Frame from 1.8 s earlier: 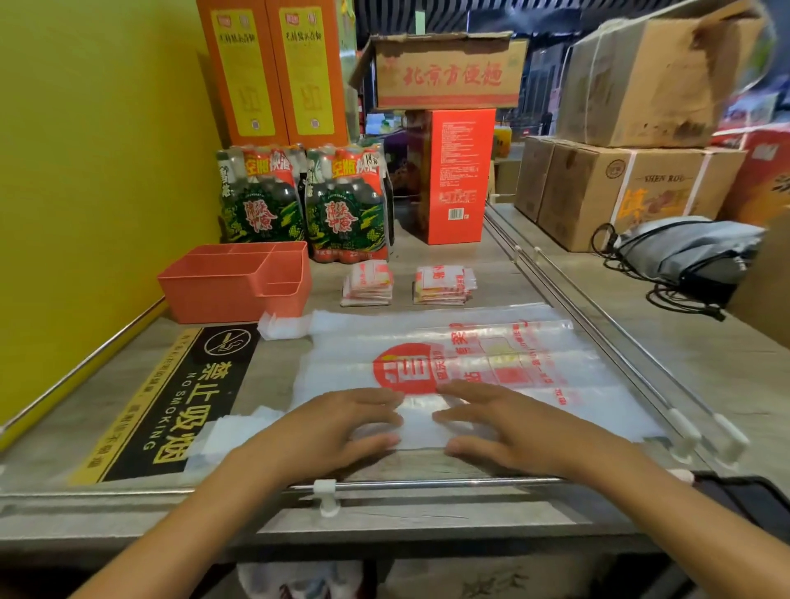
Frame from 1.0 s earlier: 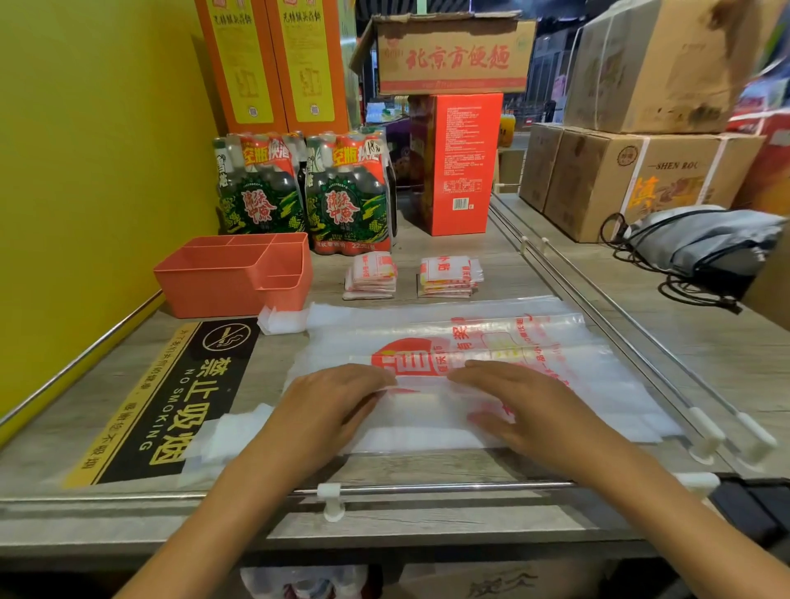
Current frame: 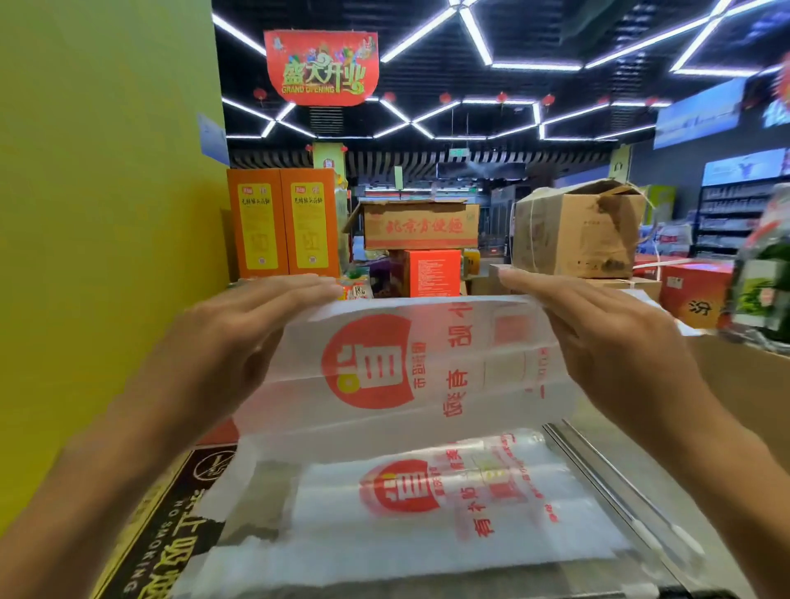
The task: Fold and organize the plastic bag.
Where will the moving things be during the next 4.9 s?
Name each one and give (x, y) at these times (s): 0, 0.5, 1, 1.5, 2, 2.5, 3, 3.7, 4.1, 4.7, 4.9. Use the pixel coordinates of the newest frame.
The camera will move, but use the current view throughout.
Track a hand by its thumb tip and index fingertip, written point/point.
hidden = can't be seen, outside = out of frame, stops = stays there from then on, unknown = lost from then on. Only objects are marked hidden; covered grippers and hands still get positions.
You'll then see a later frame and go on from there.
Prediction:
white plastic bag with red print: (413, 377) (410, 491) (407, 538) (416, 551) (414, 544) (410, 537) (414, 494) (407, 511) (402, 475) (406, 463) (404, 461)
left hand: (287, 321)/(328, 292) (316, 409)/(351, 378) (332, 515)/(341, 501) (363, 527)/(380, 502) (336, 507)/(344, 476) (333, 501)/(335, 481) (335, 451)/(344, 416) (369, 514)/(382, 495) (320, 458)/(331, 438) (369, 504)/(379, 473) (369, 502)/(383, 473)
right hand: (534, 322)/(520, 269) (499, 393)/(466, 370) (465, 515)/(453, 495) (456, 515)/(445, 494) (488, 499)/(480, 469) (485, 480)/(489, 471) (499, 439)/(492, 413) (448, 501)/(434, 493) (467, 452)/(460, 440) (432, 491)/(418, 479) (429, 495)/(417, 475)

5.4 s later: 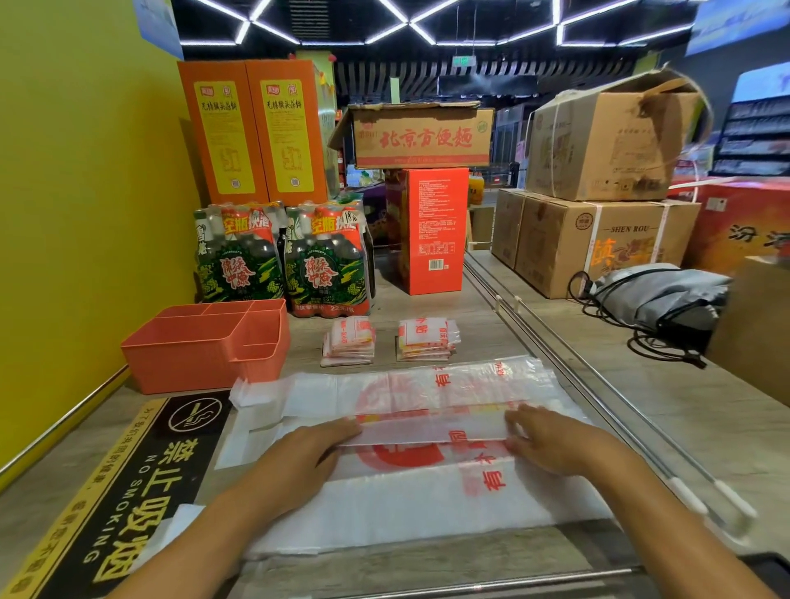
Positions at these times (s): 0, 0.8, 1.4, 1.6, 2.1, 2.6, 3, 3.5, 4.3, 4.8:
white plastic bag with red print: (417, 411) (406, 429) (398, 429) (399, 431) (394, 427) (397, 426) (411, 418) (422, 417) (426, 419) (415, 420)
left hand: (335, 447)/(360, 424) (318, 424)/(330, 413) (331, 435)/(351, 403) (355, 456)/(367, 418) (343, 457)/(344, 419) (319, 448)/(325, 409) (394, 445)/(401, 423) (403, 439)/(415, 409) (401, 440)/(416, 417) (373, 428)/(381, 424)
right hand: (502, 439)/(502, 432) (492, 402)/(478, 391) (474, 425)/(456, 390) (451, 441)/(433, 415) (443, 450)/(433, 425) (444, 448)/(434, 420) (439, 449)/(429, 417) (453, 441)/(446, 430) (472, 443)/(460, 418) (464, 448)/(454, 422)

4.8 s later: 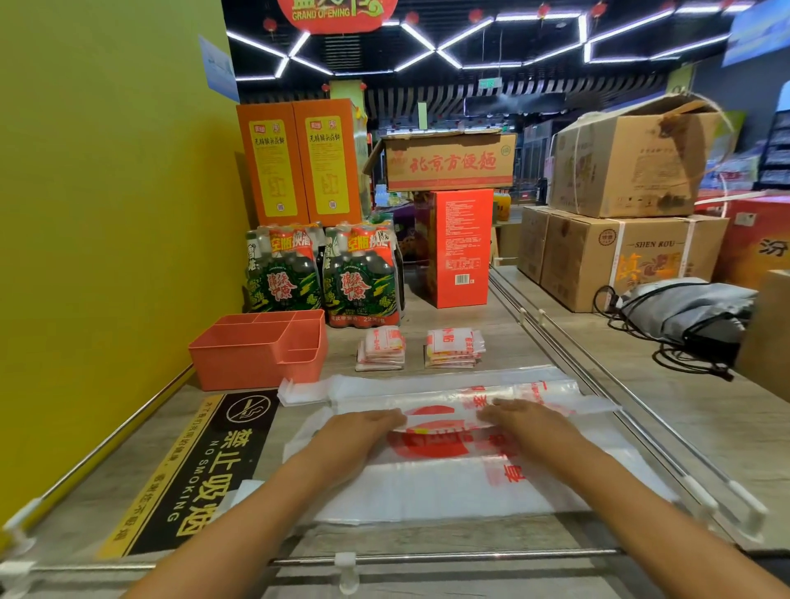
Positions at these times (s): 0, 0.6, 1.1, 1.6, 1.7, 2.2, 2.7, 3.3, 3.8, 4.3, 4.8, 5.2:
white plastic bag with red print: (442, 417) (430, 418) (423, 418) (424, 425) (426, 424) (431, 429) (434, 430) (434, 426) (439, 421) stops
left hand: (405, 421)/(412, 420) (292, 443)/(315, 422) (297, 435)/(316, 417) (276, 414)/(304, 394) (288, 410)/(322, 392) (353, 424)/(359, 395) (355, 441)/(349, 384) (340, 456)/(341, 414) (337, 458)/(324, 420) (327, 439)/(320, 424) (331, 400)/(335, 412) (347, 449)/(344, 428)
right hand: (487, 445)/(479, 422) (502, 428)/(491, 409) (499, 433)/(484, 410) (426, 457)/(411, 431) (424, 464)/(409, 437) (425, 471)/(409, 436) (425, 471)/(409, 435) (408, 452)/(396, 426) (354, 438)/(332, 407) (355, 420)/(350, 410) (372, 446)/(360, 396) (376, 447)/(365, 397)

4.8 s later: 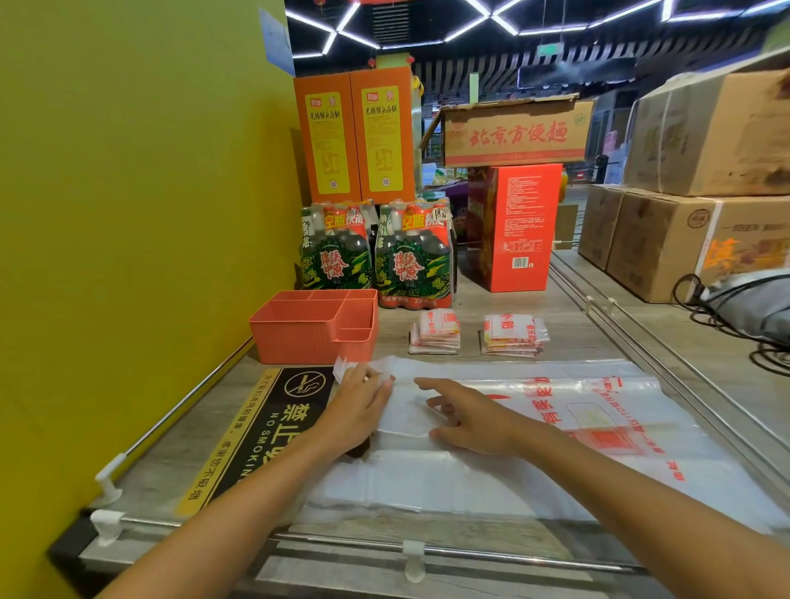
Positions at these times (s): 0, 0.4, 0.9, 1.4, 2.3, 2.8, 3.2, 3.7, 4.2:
white plastic bag with red print: (509, 413) (510, 415) (508, 416) (514, 414) (473, 411) (484, 415) (475, 414) (460, 419) (459, 402)
left hand: (390, 382)/(392, 394) (407, 432)/(403, 411) (377, 418)/(386, 391) (412, 389)/(409, 389) (385, 383)/(383, 364) (432, 393)/(447, 373) (446, 413)/(452, 384) (460, 431)/(451, 390) (447, 393)/(426, 367)
right hand: (431, 432)/(418, 380) (436, 433)/(424, 380) (437, 439)/(417, 416) (443, 439)/(424, 408) (487, 443)/(469, 419) (484, 443)/(468, 421) (483, 445)/(465, 420) (471, 450)/(461, 411) (473, 450)/(464, 407)

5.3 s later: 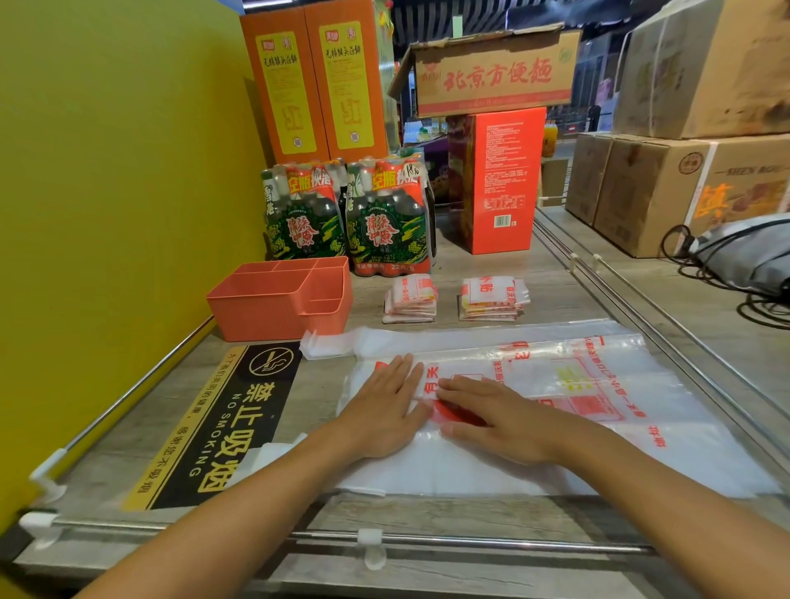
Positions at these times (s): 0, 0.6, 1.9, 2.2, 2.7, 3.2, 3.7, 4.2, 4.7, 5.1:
white plastic bag with red print: (427, 385) (418, 371) (419, 372) (436, 377) (445, 385) (447, 385) (435, 380) (435, 356) (454, 372) (457, 386)
left hand: (428, 401)/(419, 361) (403, 376)/(386, 339) (379, 364)/(374, 332) (409, 365)/(434, 338) (446, 401)/(445, 361) (451, 399)/(446, 360) (425, 386)/(407, 356) (429, 364)/(438, 361) (434, 374)/(449, 346) (452, 396)/(448, 354)
right hand: (445, 425)/(434, 386) (446, 426)/(435, 384) (458, 416)/(447, 379) (456, 418)/(449, 383) (459, 419)/(450, 384) (456, 421)/(445, 383) (447, 425)/(436, 382) (450, 430)/(441, 371) (453, 429)/(442, 381) (460, 406)/(449, 373)

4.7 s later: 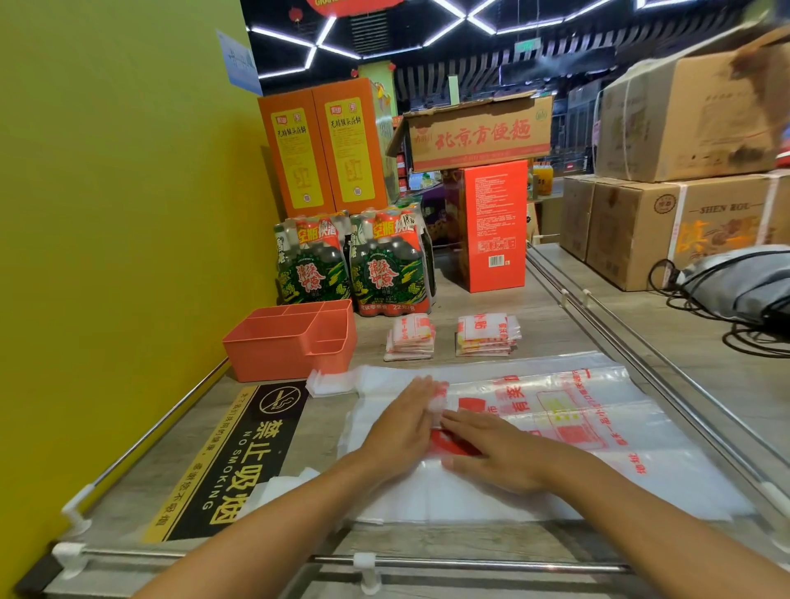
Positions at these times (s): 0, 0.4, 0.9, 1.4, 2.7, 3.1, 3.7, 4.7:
white plastic bag with red print: (447, 405) (450, 419) (434, 414) (437, 409) (488, 316) (483, 321) stops
left hand: (429, 408)/(443, 381) (447, 429)/(443, 389) (418, 426)/(431, 399) (422, 416)/(434, 397) (475, 334)/(485, 316) (469, 342)/(475, 315) (483, 351)/(476, 324) (439, 448)/(449, 402)
right hand: (445, 459)/(436, 414) (450, 437)/(442, 406) (439, 443)/(447, 434) (449, 425)/(437, 392) (498, 334)/(499, 326) (494, 340)/(487, 314) (492, 349)/(489, 323) (490, 465)/(464, 421)

